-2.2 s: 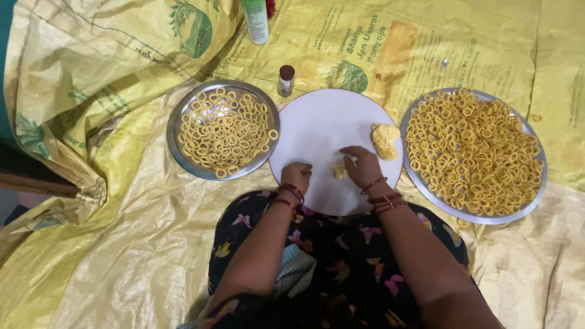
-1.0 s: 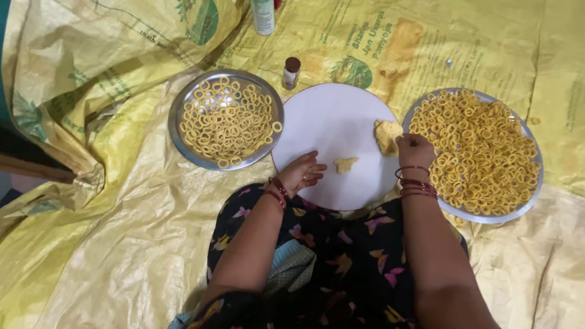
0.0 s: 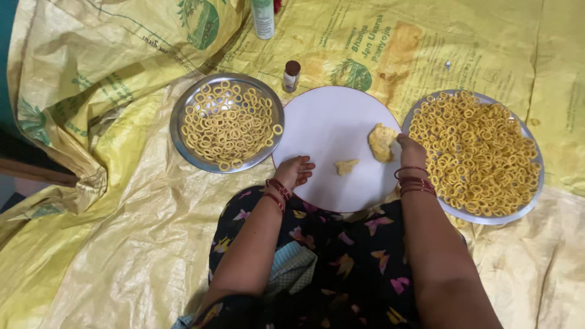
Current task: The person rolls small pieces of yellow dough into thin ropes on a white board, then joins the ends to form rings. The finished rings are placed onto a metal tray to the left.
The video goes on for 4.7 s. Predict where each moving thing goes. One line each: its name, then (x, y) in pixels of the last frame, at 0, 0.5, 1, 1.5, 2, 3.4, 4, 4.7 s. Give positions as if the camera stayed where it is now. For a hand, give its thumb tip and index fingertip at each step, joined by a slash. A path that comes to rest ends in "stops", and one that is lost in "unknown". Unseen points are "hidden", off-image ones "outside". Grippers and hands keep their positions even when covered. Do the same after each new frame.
small piece of yellow dough: (346, 166) (346, 166) (346, 166) (332, 160) hidden (339, 173) (324, 179) hidden
left hand: (301, 156)/(310, 160) (298, 155)/(305, 159) (299, 158)/(304, 158) (288, 154)/(292, 155) (289, 155)/(293, 156) (291, 157)/(293, 158) (291, 157)/(294, 159) (289, 151)/(290, 151)
right hand: (399, 127)/(396, 127) (376, 149)/(377, 139) (357, 152)/(357, 148) (332, 163)/(332, 153) (315, 184)/(331, 160) (333, 198)/(340, 173) (323, 195)/(320, 184) (339, 185)/(337, 181)

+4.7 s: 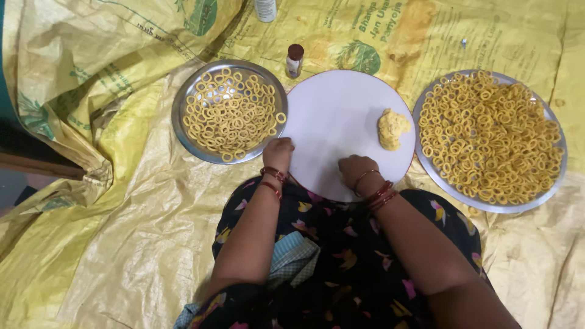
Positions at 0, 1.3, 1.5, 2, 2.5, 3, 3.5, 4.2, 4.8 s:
small piece of yellow dough: hidden (347, 150) (343, 151) (334, 153) (321, 155) (317, 152) (322, 151) (335, 154) (342, 149)
left hand: (291, 139)/(292, 138) (290, 153)/(285, 155) (296, 146)/(289, 156) (301, 141)/(305, 149) (312, 151)/(314, 146) (312, 150)/(314, 147) (313, 146)/(315, 148) (305, 146)/(303, 135) (297, 146)/(297, 141)
right hand: (343, 173)/(341, 168) (337, 155)/(358, 129) (314, 194)/(318, 171) (338, 161)/(341, 145) (316, 164)/(320, 146) (322, 154)/(321, 148) (331, 147)/(332, 144) (337, 154)/(340, 149) (345, 163)/(352, 139)

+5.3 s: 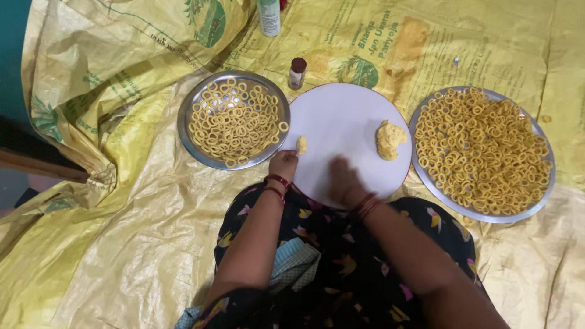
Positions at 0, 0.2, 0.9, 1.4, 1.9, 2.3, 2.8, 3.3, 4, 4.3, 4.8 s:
small piece of yellow dough: (347, 158) (349, 156) hidden hidden hidden hidden (320, 168) (317, 170) (319, 165) (340, 158) (335, 160)
left hand: (294, 157)/(294, 153) (299, 157)/(296, 152) (298, 151)/(299, 159) (301, 157)/(300, 163) stops
right hand: (330, 185)/(333, 157) (350, 172)/(351, 148) (322, 197)/(321, 169) (332, 190)/(328, 157) (343, 177)/(343, 149) (337, 181)/(332, 154) (316, 200)/(317, 172) (314, 202)/(315, 174) (328, 213)/(321, 174) (348, 178)/(348, 152) (348, 182)/(339, 155)

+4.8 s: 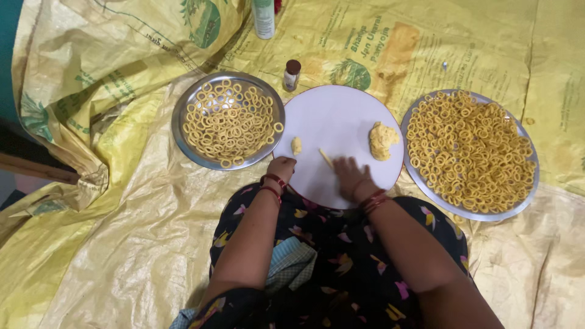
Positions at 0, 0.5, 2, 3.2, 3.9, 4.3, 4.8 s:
small piece of yellow dough: (329, 161) (335, 165) (318, 166) (336, 152) (332, 151) (324, 157) (315, 165)
right hand: (342, 182)/(333, 156) (341, 171)/(349, 170) (306, 196)/(317, 169) (325, 165)/(341, 140) (323, 168)/(338, 144) (309, 182)/(317, 155) (301, 199)/(314, 170)

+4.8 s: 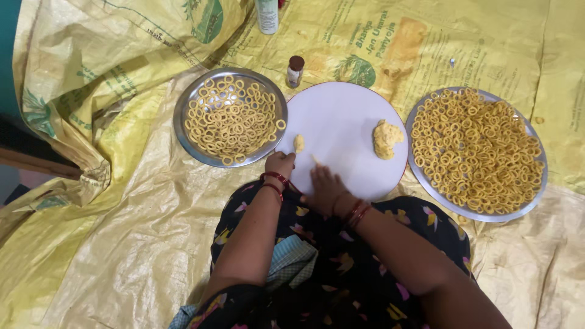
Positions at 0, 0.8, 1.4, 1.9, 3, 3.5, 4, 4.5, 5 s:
small piece of yellow dough: (317, 163) (315, 162) (339, 159) (346, 150) (334, 158) (330, 165) (337, 152) (331, 158) (325, 167)
left hand: (294, 154)/(291, 164) (294, 148)/(292, 160) (303, 157)/(293, 144) (295, 150)/(294, 153) (294, 152)/(295, 155) stops
right hand: (303, 197)/(316, 167) (306, 194)/(317, 167) (307, 202)/(326, 172) (329, 172)/(354, 151) (311, 183)/(331, 161) (303, 200)/(316, 173) (322, 179)/(340, 153) (319, 196)/(329, 169) (306, 207)/(320, 178)

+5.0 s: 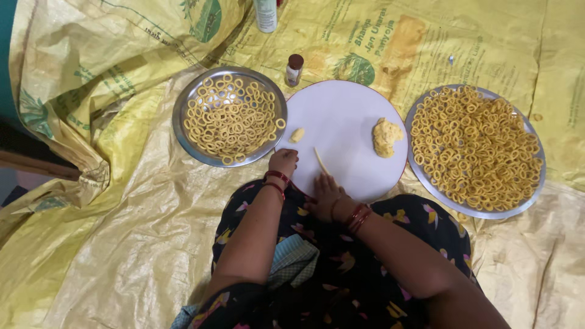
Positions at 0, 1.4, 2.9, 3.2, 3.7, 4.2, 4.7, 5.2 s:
small piece of yellow dough: (324, 166) (339, 153) (334, 155) (338, 156) (337, 157) (334, 167) (340, 159) (337, 160)
right hand: (305, 206)/(319, 177) (333, 175)/(350, 149) (316, 182)/(338, 160) (319, 183)/(337, 158) (317, 179)/(341, 159) (303, 200)/(324, 178) (318, 185)/(341, 166) (319, 185)/(344, 168)

